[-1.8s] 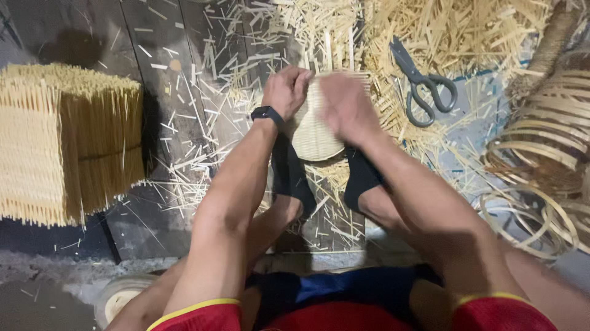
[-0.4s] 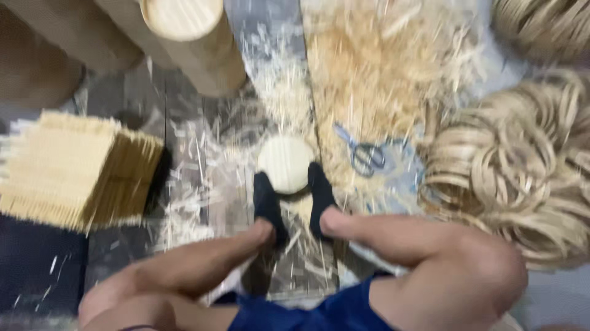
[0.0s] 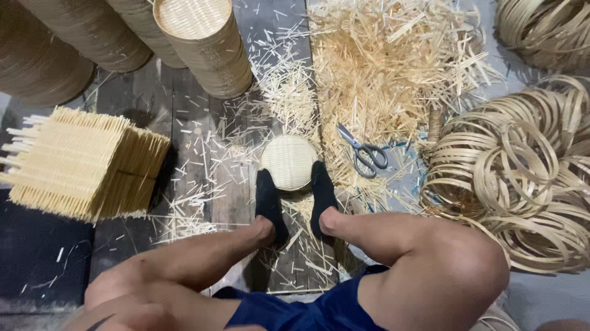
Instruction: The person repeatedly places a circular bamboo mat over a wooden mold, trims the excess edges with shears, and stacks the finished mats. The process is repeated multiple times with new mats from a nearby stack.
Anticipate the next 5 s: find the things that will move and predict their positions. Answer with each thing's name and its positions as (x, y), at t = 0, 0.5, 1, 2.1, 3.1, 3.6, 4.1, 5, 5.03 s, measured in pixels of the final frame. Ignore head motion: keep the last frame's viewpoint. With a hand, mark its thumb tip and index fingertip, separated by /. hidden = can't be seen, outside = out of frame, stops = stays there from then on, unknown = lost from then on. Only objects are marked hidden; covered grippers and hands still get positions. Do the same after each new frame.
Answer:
grey metal shears: (363, 153) (363, 153) (363, 153) (356, 171) (341, 158) (340, 158) (333, 158) (339, 160) (339, 159)
round wooden mold: hidden hidden hidden (290, 159) (298, 165) (302, 165) (300, 164) stops
woven bamboo mat with round rim: (289, 162) (289, 162) (287, 146) (295, 157) (299, 163) (302, 163) (300, 163) stops
left hand: (224, 239)/(224, 221) (242, 139)/(241, 124) (237, 147)/(250, 151) (301, 178)/(292, 141) (302, 185)/(308, 155) (316, 174)/(288, 147) (304, 186)/(301, 147) (304, 180)/(293, 145) (305, 179)/(293, 146)
right hand: (377, 236)/(379, 222) (371, 152)/(368, 144) (323, 152)/(319, 157) (360, 186)/(366, 179) (342, 167)/(353, 162) (345, 164)/(355, 156) (345, 166)/(351, 161) (343, 168)/(350, 156) (343, 169)/(350, 156)

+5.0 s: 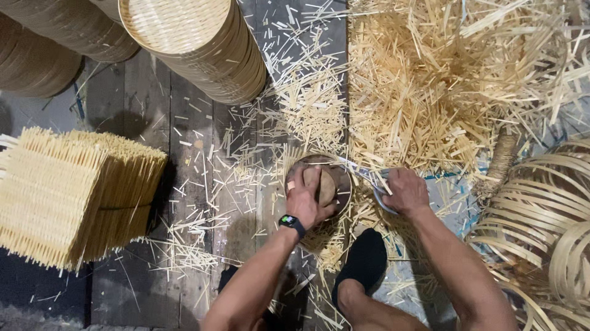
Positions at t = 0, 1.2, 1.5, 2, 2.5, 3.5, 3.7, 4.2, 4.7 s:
grey metal shears: (373, 179) (374, 179) (371, 179) (383, 174) (384, 177) (436, 139) (419, 168) (419, 181) (419, 181)
left hand: (328, 209)/(316, 166) (332, 208)/(316, 166) (328, 217)/(329, 171) (319, 222)/(339, 185) (314, 223)/(343, 192) (303, 172)/(290, 164) (299, 168)/(293, 164) (319, 162)/(317, 161) (297, 175)/(291, 180)
right hand: (377, 190)/(388, 174) (377, 189)/(387, 179) (378, 188)/(383, 172) (387, 185)/(400, 183) (385, 193)/(394, 191) (422, 139)/(444, 144) (409, 178)/(424, 176) (355, 182)/(357, 180) (359, 196)/(360, 197)

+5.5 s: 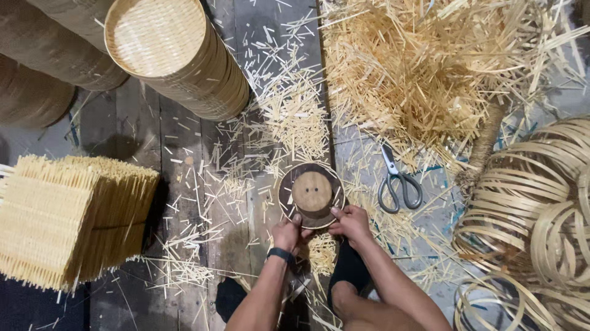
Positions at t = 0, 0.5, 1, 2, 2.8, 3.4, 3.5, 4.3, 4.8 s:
round wooden mold: (312, 193) (314, 193) (356, 188) (383, 197) (326, 182) (295, 192) (295, 191) (295, 191) hidden
woven bamboo mat with round rim: (312, 196) (301, 190) (276, 191) (143, 19) (156, 36) stops
woven bamboo mat: (44, 222) (44, 222) (44, 222) (44, 222) (44, 222) (44, 222) (44, 222) (55, 199) (250, 188)
left hand: (299, 216)/(301, 215) (293, 201)/(287, 184) (241, 173)/(251, 182) (160, 55)/(170, 51) (274, 154)/(270, 168) (174, 171)/(161, 161) (120, 187)/(83, 171) (108, 208)/(97, 196) (257, 226)/(265, 204)
right hand: (333, 208)/(334, 214) (310, 204)/(334, 184) (366, 195)/(368, 178) (371, 205)/(403, 179) (363, 174)/(342, 167) (331, 190)/(327, 197) (336, 193)/(332, 201) (341, 200)/(336, 207) (346, 190)/(333, 191)

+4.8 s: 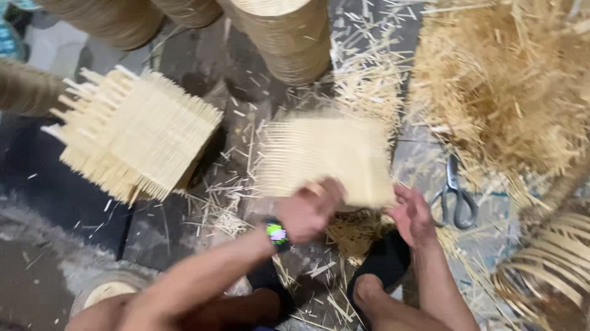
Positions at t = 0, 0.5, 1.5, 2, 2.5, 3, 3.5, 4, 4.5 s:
woven bamboo mat: (324, 162) (347, 179) (361, 178) stops
thin bamboo ring: hidden hidden outside (424, 207) (375, 187) (359, 173) stops
left hand: (314, 201)/(330, 182) (312, 174)/(301, 168) (309, 150)/(293, 136) (356, 134)/(368, 147) (332, 130)/(328, 147) (322, 156)/(323, 152) (325, 166)/(322, 159) (325, 168)/(321, 161) (323, 171)/(321, 165)
right hand: (407, 192)/(390, 189) (373, 191)/(378, 185) outside (490, 218)/(492, 200) (436, 152)/(434, 180) (392, 179)/(396, 175) (393, 177)/(400, 173) stops

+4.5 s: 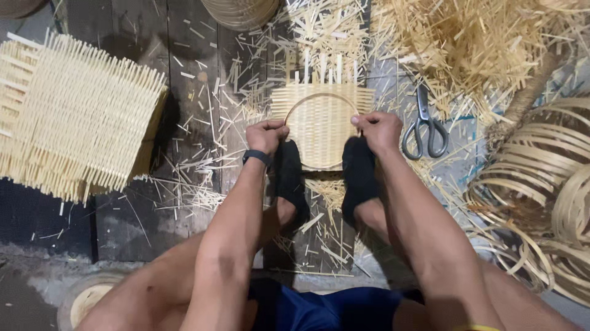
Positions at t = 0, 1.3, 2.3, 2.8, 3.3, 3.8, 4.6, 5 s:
grey metal shears: (424, 126) (424, 126) (424, 126) (420, 124) (407, 152) (374, 152) (377, 129) (379, 128)
round wooden mold: hidden hidden hidden (320, 122) (322, 127) (320, 135) (328, 139) (331, 141)
woven bamboo mat: (322, 125) (339, 123) (322, 130) (320, 125) (321, 128) (320, 134) (326, 138) (329, 139)
thin bamboo ring: (322, 130) (335, 124) (323, 132) (322, 130) (322, 128) (320, 135) (328, 139) (331, 141)
left hand: (286, 130)/(282, 124) (318, 95)/(320, 92) (324, 105)/(317, 94) (297, 146)/(302, 135) (330, 153)/(324, 116) (327, 157)/(327, 118) (326, 165)/(338, 126) (325, 157)/(347, 126)
right hand: (354, 120)/(360, 119) (308, 159)/(306, 129) (443, 82)/(443, 85) (415, 142)/(430, 132) (393, 168)/(399, 168) (363, 161)/(372, 169) (385, 137)/(394, 126) (390, 137)/(397, 129)

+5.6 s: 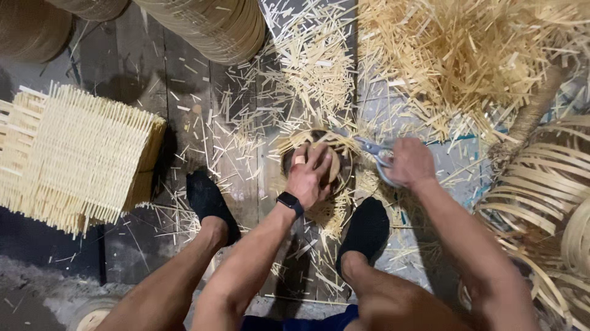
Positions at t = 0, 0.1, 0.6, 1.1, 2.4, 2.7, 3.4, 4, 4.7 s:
grey metal shears: (373, 153) (365, 154) (364, 152) (386, 160) (391, 139) (428, 138) stops
round wooden mold: (317, 165) (321, 169) (321, 166) (320, 169) (320, 170) (322, 175) (325, 174) (327, 168) (332, 170)
woven bamboo mat: (317, 165) (321, 168) (321, 166) (320, 169) (320, 170) (324, 173) (327, 174) (328, 170) (320, 166)
thin bamboo ring: (317, 165) (321, 169) (321, 167) (320, 169) (320, 170) (324, 173) (327, 174) (328, 170) (320, 166)
left hand: (327, 189)/(331, 155) (324, 193)/(335, 159) (337, 188)/(316, 147) (319, 195)/(326, 154) (327, 173)/(319, 142) (325, 138)/(321, 134) (321, 135)/(319, 135) (300, 154)/(296, 154) (305, 172)/(303, 160)
right hand: (379, 160)/(392, 149) (381, 159)/(394, 146) (380, 161)/(394, 149) (387, 156)/(400, 149) (400, 155)/(409, 152) (411, 157)/(409, 151) (357, 169)/(364, 164) (360, 177)/(359, 180) (342, 180)/(359, 160)

